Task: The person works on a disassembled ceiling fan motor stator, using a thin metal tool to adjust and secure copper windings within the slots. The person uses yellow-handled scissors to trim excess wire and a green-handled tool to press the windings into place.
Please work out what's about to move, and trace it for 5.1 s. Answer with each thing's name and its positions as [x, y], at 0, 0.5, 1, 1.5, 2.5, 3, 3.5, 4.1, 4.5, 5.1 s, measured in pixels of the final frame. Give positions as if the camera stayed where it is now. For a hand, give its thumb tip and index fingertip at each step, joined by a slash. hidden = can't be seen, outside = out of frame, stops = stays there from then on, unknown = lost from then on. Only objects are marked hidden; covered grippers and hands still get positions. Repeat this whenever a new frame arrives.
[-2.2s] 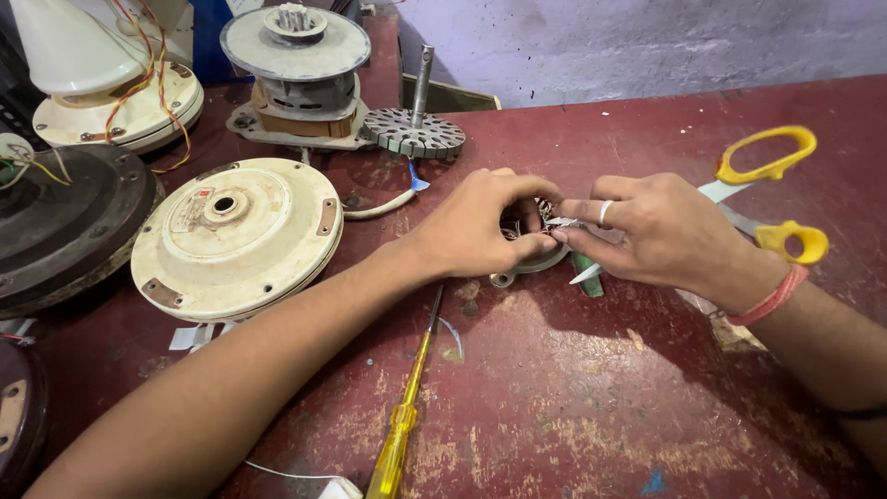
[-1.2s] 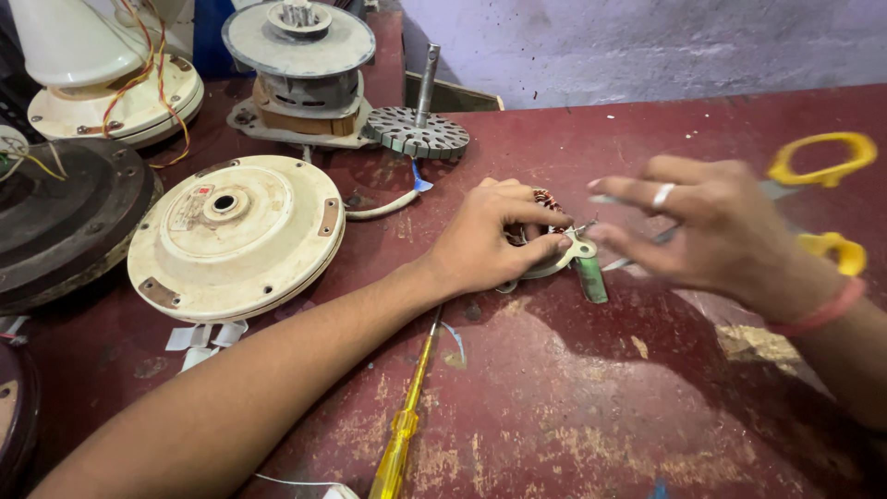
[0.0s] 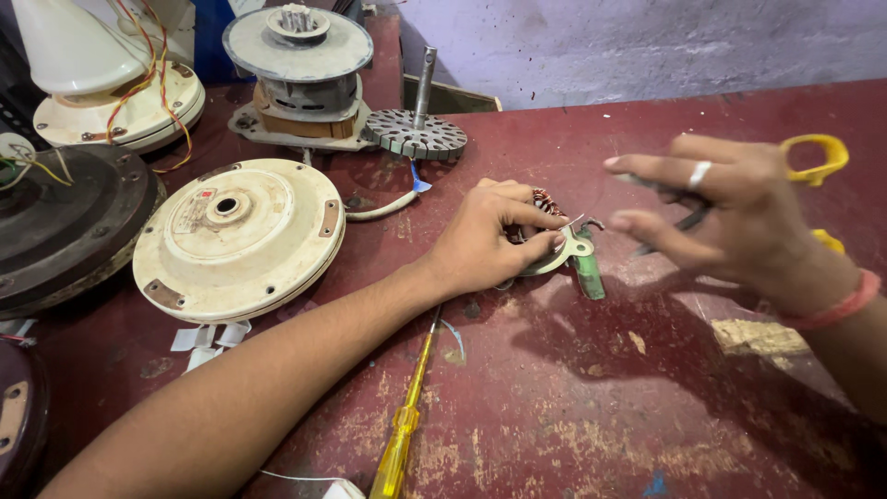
yellow-handled scissors: [797, 180] [759, 204] [849, 173] [760, 211] [814, 189] [820, 209] [802, 245] [763, 246] [880, 241] [764, 237]
motor stator with copper windings: [543, 241] [545, 241] [547, 239] [546, 240] [546, 240] [540, 242] [528, 244] stops
left hand: [556, 242]/[564, 225] [556, 238]/[562, 225] [558, 237]/[565, 222] [559, 238]/[564, 224] [558, 237]/[564, 223] [528, 260]/[583, 195] [555, 212]/[553, 179] [548, 199]/[546, 197] [547, 200]/[545, 197] [546, 203]/[537, 202]
right hand: [625, 206]/[624, 175] [592, 225]/[588, 207] [661, 153]/[659, 150] [594, 224]/[590, 210] [630, 180]/[626, 179] [634, 152]/[628, 147] [613, 175]/[621, 168] [582, 181]/[583, 180] [671, 120]/[667, 132] [585, 183]/[583, 180]

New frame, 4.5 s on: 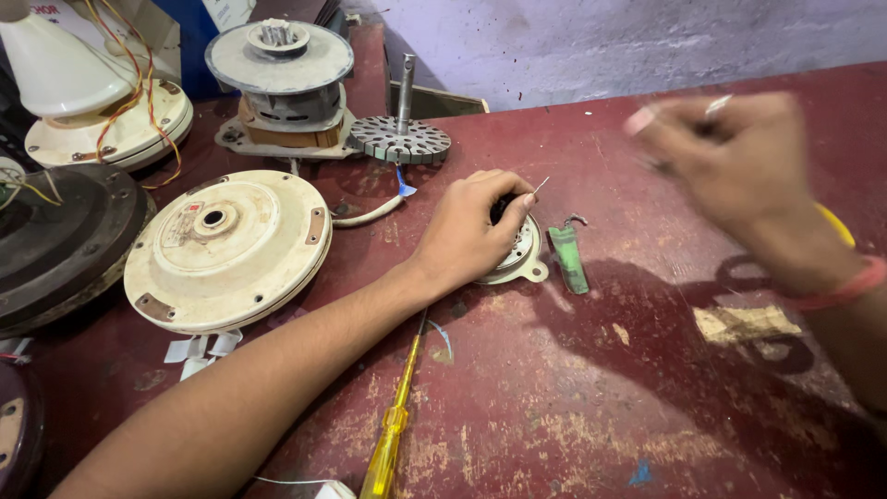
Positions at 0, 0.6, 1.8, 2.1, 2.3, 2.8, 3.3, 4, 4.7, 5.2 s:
yellow-handled scissors: [834, 225] [730, 226] [718, 210] [779, 205] [818, 202] [769, 207] [700, 219] stops
motor stator with copper windings: [511, 244] [510, 245] [511, 247] [509, 248] [511, 246] [486, 266] [482, 267] stops
left hand: [529, 200]/[527, 197] [527, 203]/[520, 202] [530, 216]/[525, 211] [529, 217]/[524, 212] [528, 213]/[531, 202] [509, 204]/[505, 200] [509, 199]/[514, 206] [511, 192]/[516, 195] stops
right hand: [641, 117]/[639, 129] [564, 182]/[563, 179] [558, 197]/[562, 186] [689, 77]/[679, 86] [635, 141]/[638, 142] [599, 202]/[610, 188] [568, 186]/[563, 169] [530, 176]/[523, 169] [531, 189]/[541, 185] [547, 185]/[533, 190]

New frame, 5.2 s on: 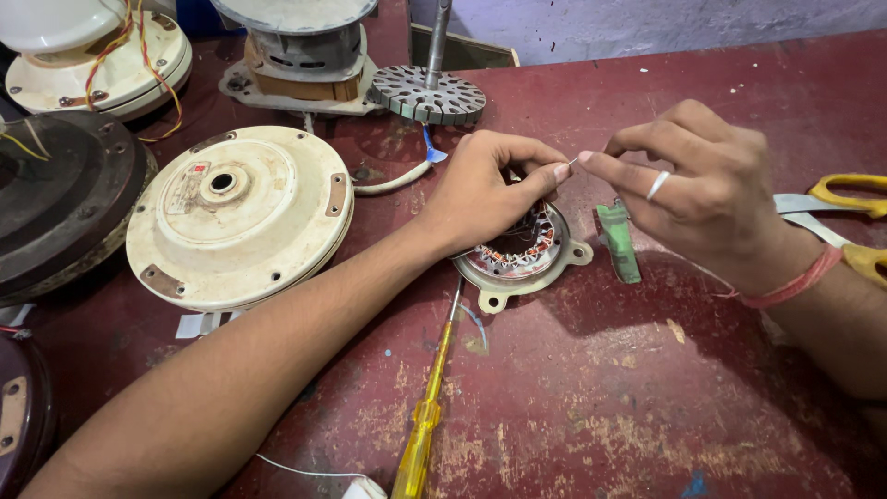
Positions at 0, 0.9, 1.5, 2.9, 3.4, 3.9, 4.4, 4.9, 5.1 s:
right hand: [605, 157]/[587, 162] [588, 167]/[593, 171] [603, 165]/[582, 170] [587, 176]/[594, 172] [599, 174]/[598, 170] [591, 173]/[604, 169] [601, 168]/[600, 166] [596, 184]/[602, 172] [589, 183]/[595, 177]

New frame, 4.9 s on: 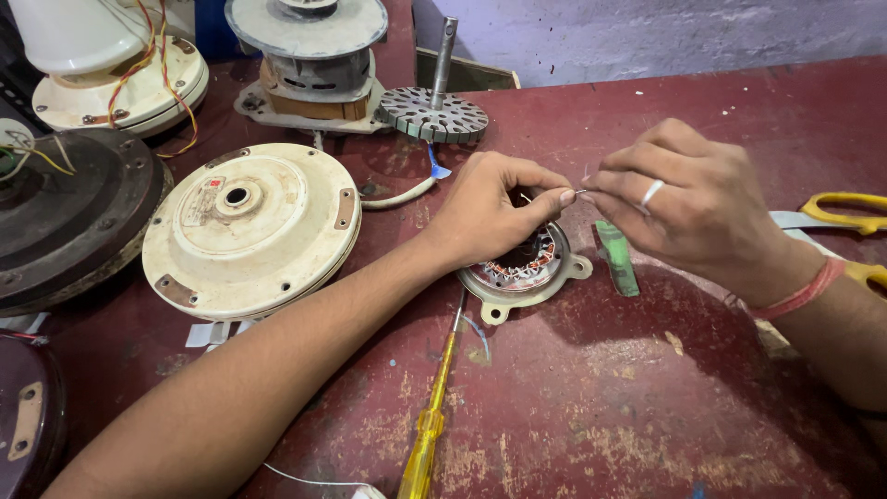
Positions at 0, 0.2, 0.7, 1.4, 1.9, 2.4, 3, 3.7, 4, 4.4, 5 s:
right hand: [592, 199]/[598, 188] [585, 198]/[591, 193] [591, 195]/[590, 184] [592, 185]/[591, 197] [592, 194]/[593, 184] [588, 198]/[593, 197] [587, 204]/[591, 191] [588, 202]/[596, 189] [587, 186]/[598, 185] [605, 183]/[601, 171] [594, 199]/[602, 189]

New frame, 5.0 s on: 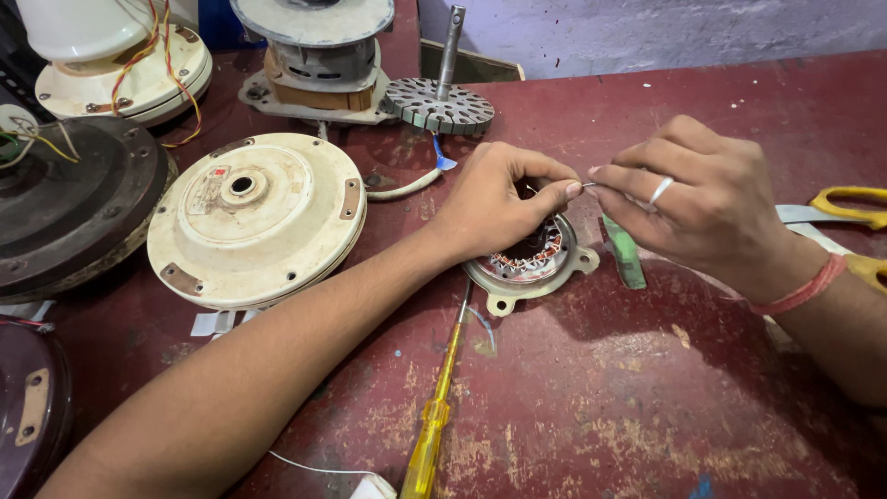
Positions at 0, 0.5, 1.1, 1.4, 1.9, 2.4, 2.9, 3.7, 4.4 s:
right hand: [600, 191]/[608, 181] [603, 200]/[602, 183] [591, 192]/[603, 185] [602, 182]/[592, 186] [598, 190]/[604, 184] [595, 195]/[599, 179] [602, 190]/[595, 196] [597, 196]/[602, 188] [608, 184]/[601, 187]

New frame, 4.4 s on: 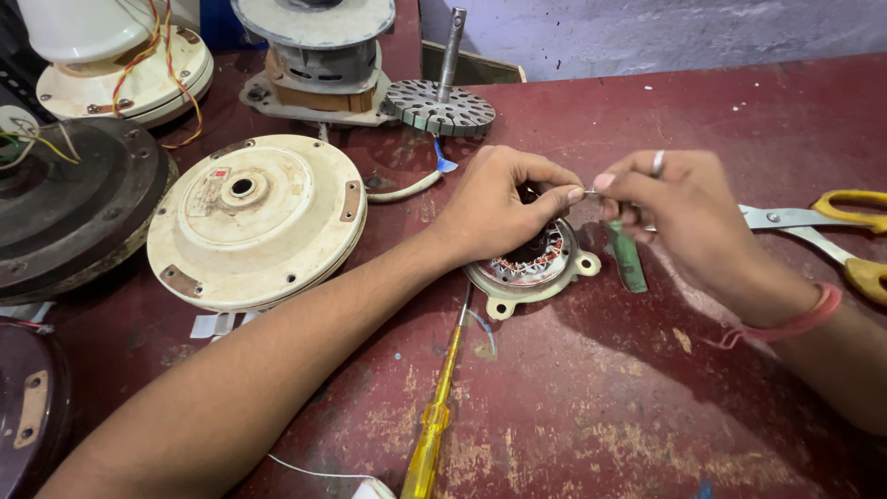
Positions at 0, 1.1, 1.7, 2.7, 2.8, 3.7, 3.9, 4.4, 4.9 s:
right hand: [612, 187]/[604, 190] [611, 192]/[602, 197] [600, 201]/[602, 189] [615, 185]/[616, 201] [613, 194]/[615, 185] [605, 187]/[599, 210] [615, 186]/[602, 201] [600, 207]/[610, 196] [608, 192]/[602, 210]

